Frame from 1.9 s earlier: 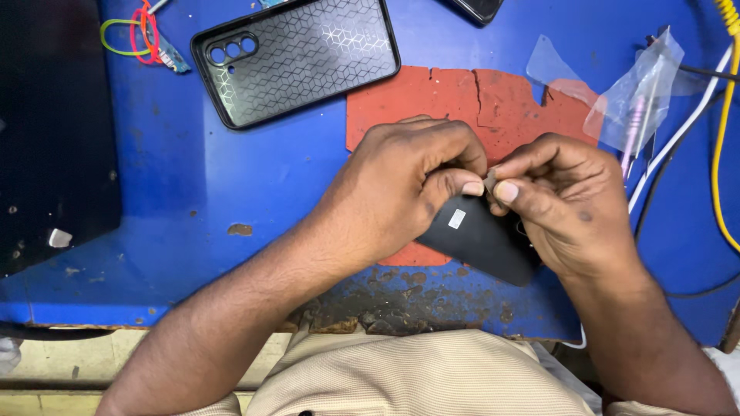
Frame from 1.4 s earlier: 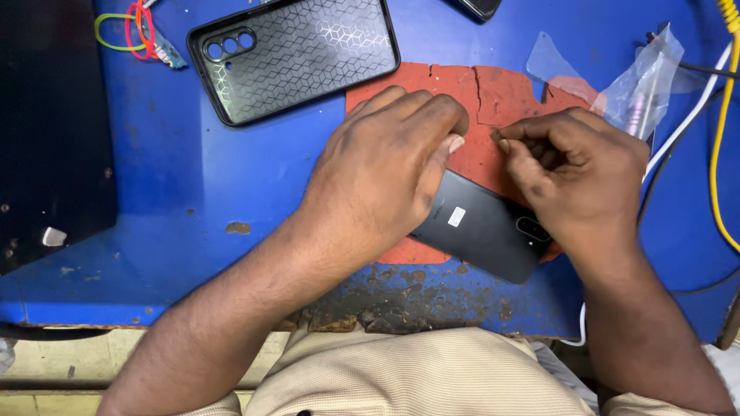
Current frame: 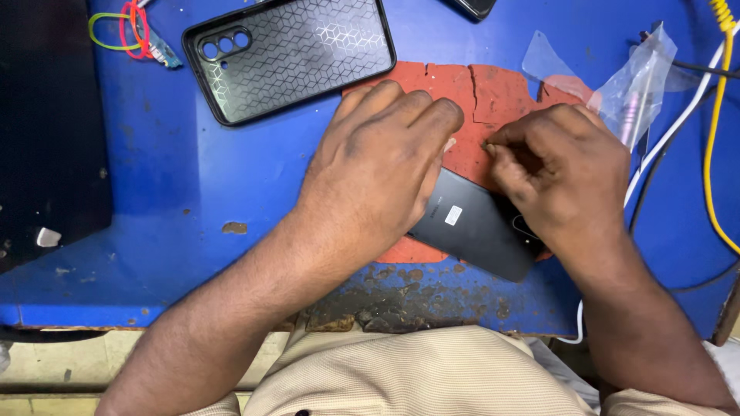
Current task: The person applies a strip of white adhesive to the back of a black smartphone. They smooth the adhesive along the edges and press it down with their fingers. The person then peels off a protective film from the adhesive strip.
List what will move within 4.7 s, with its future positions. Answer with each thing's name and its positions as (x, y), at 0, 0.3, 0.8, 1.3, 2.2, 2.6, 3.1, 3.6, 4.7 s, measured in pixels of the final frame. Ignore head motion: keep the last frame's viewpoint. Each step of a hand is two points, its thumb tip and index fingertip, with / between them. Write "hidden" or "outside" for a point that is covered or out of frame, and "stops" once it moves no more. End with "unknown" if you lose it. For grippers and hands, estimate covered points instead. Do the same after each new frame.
small thin metal blade: (487, 147) (485, 144) (467, 157) (450, 168) stops
left hand: (434, 151)/(445, 130) (431, 156)/(446, 128) (438, 143)/(444, 126) (406, 234)/(412, 173) (402, 211)/(413, 170) (401, 219)/(419, 167) (401, 206)/(412, 170) (405, 215)/(418, 173) (394, 204)/(413, 174)
right hand: (494, 149)/(502, 140) (494, 148)/(504, 142) (496, 147)/(504, 143) (465, 173)/(466, 160) (463, 173)/(466, 164) (456, 175)/(459, 162) (458, 170)/(458, 154) (457, 177)/(453, 158) (463, 174)/(460, 157)

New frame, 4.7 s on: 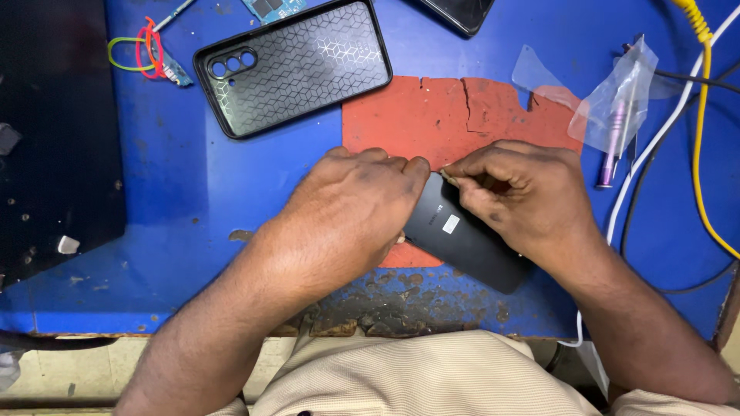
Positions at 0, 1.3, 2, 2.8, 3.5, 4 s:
black smartphone: (465, 235) (466, 242) (474, 247) (468, 240) stops
small thin metal blade: (444, 176) (437, 175) (438, 173) (459, 175) (457, 176) (453, 174)

